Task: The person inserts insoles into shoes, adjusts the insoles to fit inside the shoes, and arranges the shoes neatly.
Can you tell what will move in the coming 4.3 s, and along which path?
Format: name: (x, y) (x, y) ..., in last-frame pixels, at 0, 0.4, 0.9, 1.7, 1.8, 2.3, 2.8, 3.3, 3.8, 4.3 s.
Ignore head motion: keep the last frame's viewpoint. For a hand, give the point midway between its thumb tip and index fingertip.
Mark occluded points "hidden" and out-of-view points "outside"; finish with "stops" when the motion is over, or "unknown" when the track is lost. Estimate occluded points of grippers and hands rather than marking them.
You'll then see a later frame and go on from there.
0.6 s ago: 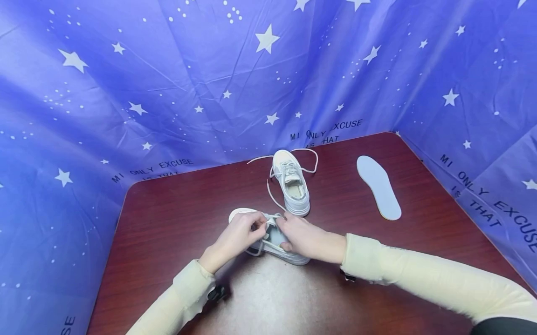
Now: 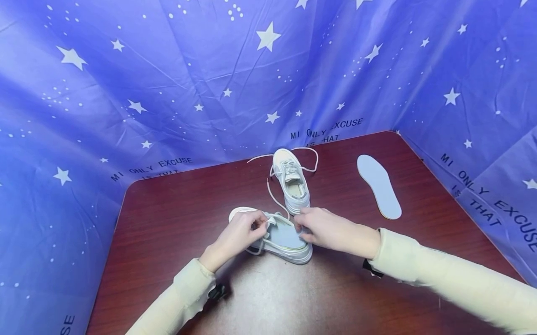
right hand: (309, 236) (312, 245) (312, 245) (314, 255) (314, 256) (315, 256) (307, 259) (302, 264) (293, 255) (295, 255)

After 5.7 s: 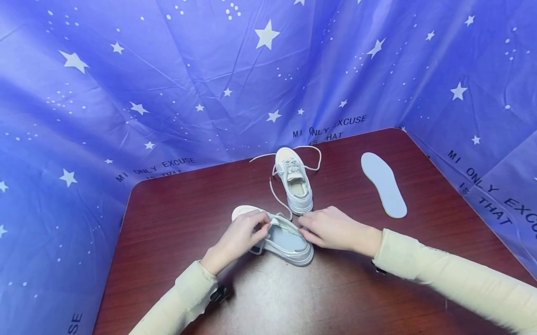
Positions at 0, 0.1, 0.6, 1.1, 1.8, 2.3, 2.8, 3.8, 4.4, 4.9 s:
left hand: (275, 227) (275, 226) (275, 225) (274, 224) (272, 231) (254, 237) unknown
right hand: (311, 232) (313, 232) (317, 237) (312, 262) (306, 272) (308, 265) stops

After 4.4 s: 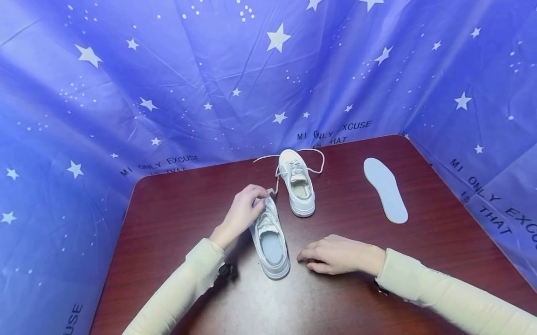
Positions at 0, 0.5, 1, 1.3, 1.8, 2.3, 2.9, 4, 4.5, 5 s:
white sneaker: (268, 235) (270, 234) (269, 234) (268, 234) (267, 233) (250, 207) (229, 188) stops
left hand: (273, 199) (276, 222) (275, 225) (263, 226) (260, 230) (246, 202) (223, 181) (230, 198) (260, 225) (264, 233)
right hand: (311, 265) (311, 264) (310, 265) (311, 265) (312, 265) (313, 263) (313, 261) (317, 233) (316, 231) (317, 228)

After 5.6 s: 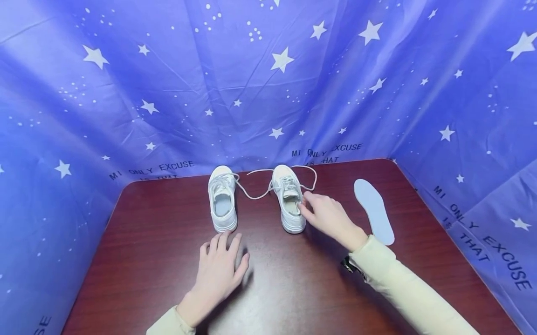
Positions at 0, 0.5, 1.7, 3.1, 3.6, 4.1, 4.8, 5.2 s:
white sneaker: (289, 198) (289, 198) (291, 200) (290, 257) stops
left hand: (249, 246) (250, 244) (247, 244) (247, 246) (251, 248) (262, 250) (290, 253) (302, 257)
right hand: (310, 206) (314, 197) (309, 195) (312, 253) (311, 251) (321, 252) (325, 277) (325, 278)

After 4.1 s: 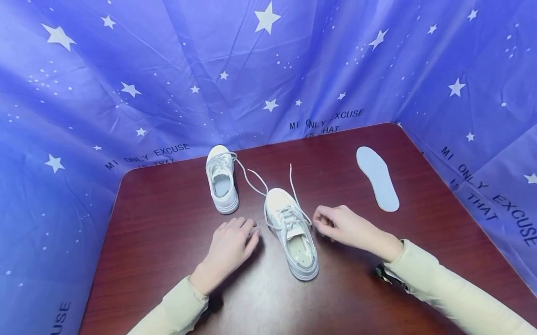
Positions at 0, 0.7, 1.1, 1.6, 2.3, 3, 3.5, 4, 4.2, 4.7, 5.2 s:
left hand: (262, 231) (292, 232) (304, 234) (302, 224) (295, 214) (294, 212) (299, 219) (297, 214) (294, 210) (291, 209) (296, 216)
right hand: (323, 228) (328, 252) (328, 253) (327, 255) (329, 254) (331, 253) (328, 251) (330, 249) (332, 250) (333, 248) (336, 233)

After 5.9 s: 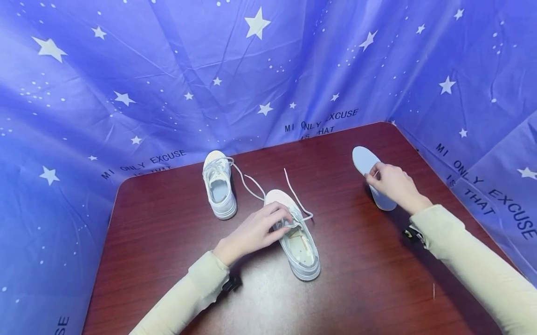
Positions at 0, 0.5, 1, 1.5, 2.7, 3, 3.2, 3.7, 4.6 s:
light blue insole: (374, 178) (375, 177) (375, 178) (375, 181) (365, 190) (354, 197) (346, 203) (339, 216) (334, 226)
left hand: (297, 227) (281, 217) (262, 217) (255, 219) (257, 221) (258, 221) (259, 222) (261, 223) (268, 223)
right hand: (378, 177) (383, 173) (381, 174) (383, 174) (372, 184) (361, 191) (352, 195) (344, 210) (340, 227)

